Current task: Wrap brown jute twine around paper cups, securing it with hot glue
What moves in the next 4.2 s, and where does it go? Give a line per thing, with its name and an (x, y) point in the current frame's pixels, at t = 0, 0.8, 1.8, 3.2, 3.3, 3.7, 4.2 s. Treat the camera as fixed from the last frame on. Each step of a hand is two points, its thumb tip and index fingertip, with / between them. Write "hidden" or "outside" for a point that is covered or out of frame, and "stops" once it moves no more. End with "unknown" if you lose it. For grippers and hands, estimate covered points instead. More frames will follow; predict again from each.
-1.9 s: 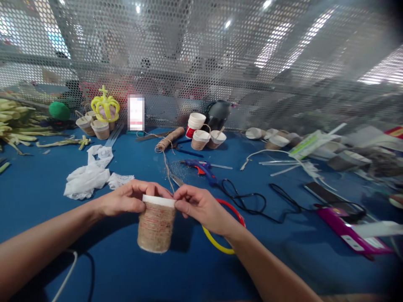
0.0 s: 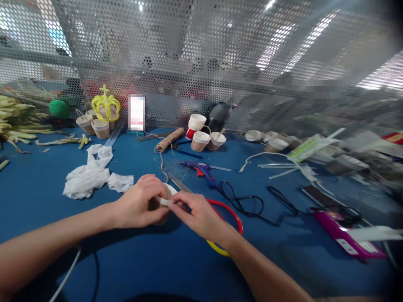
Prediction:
twine-wrapped paper cup: (164, 204) (163, 206) (165, 195) (163, 192) stops
blue hot glue gun: (203, 169) (203, 169) (200, 167) (202, 198) (202, 199) (201, 202) (202, 204)
brown jute twine strand: (166, 178) (166, 178) (160, 167) stops
left hand: (168, 209)/(166, 206) (163, 215)/(156, 218) (157, 195)/(154, 200) (158, 187)/(156, 194) (158, 188)/(156, 194) (158, 188)/(155, 195) (163, 200)/(162, 197)
right hand: (169, 205)/(170, 210) (169, 211)/(168, 209) (202, 174)/(203, 171) (189, 205)/(189, 209) (189, 206)/(190, 211) (190, 211)/(187, 210) (194, 218)/(189, 210)

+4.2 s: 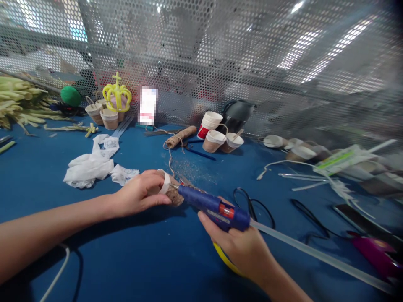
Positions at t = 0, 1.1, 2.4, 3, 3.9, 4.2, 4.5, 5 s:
blue hot glue gun: (217, 209) (216, 212) (219, 203) (219, 204) (219, 209) (219, 210) (215, 212) (210, 215)
left hand: (171, 199)/(170, 195) (160, 194)/(165, 197) (160, 194)/(172, 184) (159, 195)/(172, 183) stops
right hand: (205, 224)/(199, 215) (210, 225)/(196, 219) (209, 204)/(204, 208) (207, 212)/(203, 210) (208, 213)/(204, 215) (208, 226)/(203, 218) (206, 225)/(198, 220) (206, 224)/(200, 220)

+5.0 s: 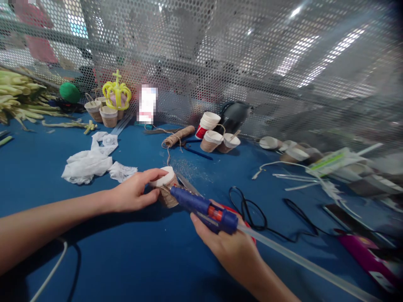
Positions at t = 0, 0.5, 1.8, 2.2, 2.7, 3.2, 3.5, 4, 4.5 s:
twine-wrapped paper cup: (167, 187) (167, 186) (168, 188) (169, 188) (169, 188) (168, 188) (168, 188) (168, 188) (169, 199)
blue hot glue gun: (206, 211) (201, 212) hidden (216, 200) (217, 186) (217, 164) (210, 165) (212, 171) (212, 171)
brown jute twine strand: (168, 159) (168, 159) (168, 159) (168, 159) (168, 159) (168, 159) (168, 159) (172, 192) (183, 185)
left hand: (157, 191)/(170, 177) (157, 191)/(171, 180) (158, 191)/(171, 179) (157, 192)/(171, 180) (158, 192)/(171, 181) (157, 192)/(169, 184) (158, 192)/(168, 184) (159, 193)/(168, 187) (162, 199)/(171, 196)
right hand: (202, 220)/(197, 216) (194, 213)/(191, 223) unknown

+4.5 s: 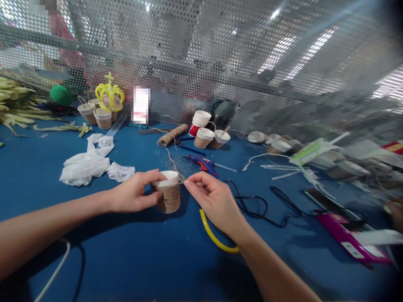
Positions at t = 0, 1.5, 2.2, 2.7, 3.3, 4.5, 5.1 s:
twine-wrapped paper cup: (167, 193) (169, 203) (173, 204) (173, 196) (174, 195) (175, 192) (169, 196)
brown jute twine strand: (179, 179) (180, 176) (181, 172) (178, 169) stops
left hand: (161, 194)/(169, 191) (161, 199)/(171, 196) (165, 194)/(171, 185) (149, 151)/(140, 171) (155, 173)/(150, 179) (161, 176)/(159, 170) (171, 198)/(168, 193)
right hand: (185, 182)/(187, 187) (186, 186)/(187, 193) (190, 184)/(195, 190) (188, 184)/(192, 188) (188, 184)/(191, 189) (189, 183)/(192, 187) (182, 190)/(189, 198)

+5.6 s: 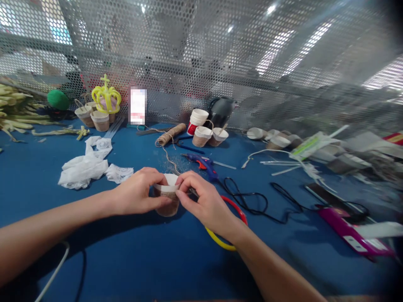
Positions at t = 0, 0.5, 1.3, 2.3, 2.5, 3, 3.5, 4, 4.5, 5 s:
twine-wrapped paper cup: (167, 196) (165, 198) (171, 214) (183, 232) (177, 207) (170, 201) (173, 211) (172, 203) (171, 199) (169, 196)
blue hot glue gun: (203, 163) (203, 163) (203, 163) (203, 163) (203, 163) (203, 163) (203, 163) (203, 163) (204, 164) (220, 157)
brown jute twine strand: (174, 168) (173, 169) (172, 173) (168, 198) (163, 168) (187, 169) (157, 173) (146, 154) (144, 160) (144, 160)
left hand: (169, 199)/(166, 195) (168, 199)/(166, 200) (169, 204)/(162, 203) (172, 238)/(173, 238) (169, 208)/(166, 211) (167, 197)/(161, 201) (171, 207)/(166, 213) (167, 204)/(163, 208) (165, 197)/(157, 202) (162, 192)/(159, 197)
right hand: (180, 191)/(187, 198) (174, 196)/(178, 202) (185, 191)/(173, 185) (147, 179)/(136, 180) (176, 156)/(168, 153) (203, 165)/(204, 171) (145, 151)/(136, 155) (160, 125)/(163, 131) (203, 168)/(204, 165) (209, 168)/(211, 174)

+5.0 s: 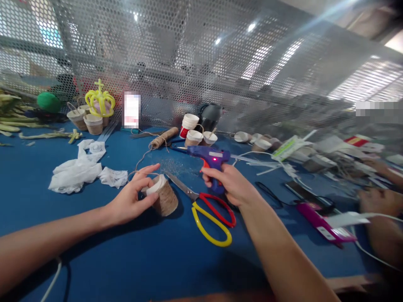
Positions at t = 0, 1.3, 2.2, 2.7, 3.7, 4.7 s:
blue hot glue gun: (210, 158) hidden (199, 200) (203, 194) (201, 190) (202, 195)

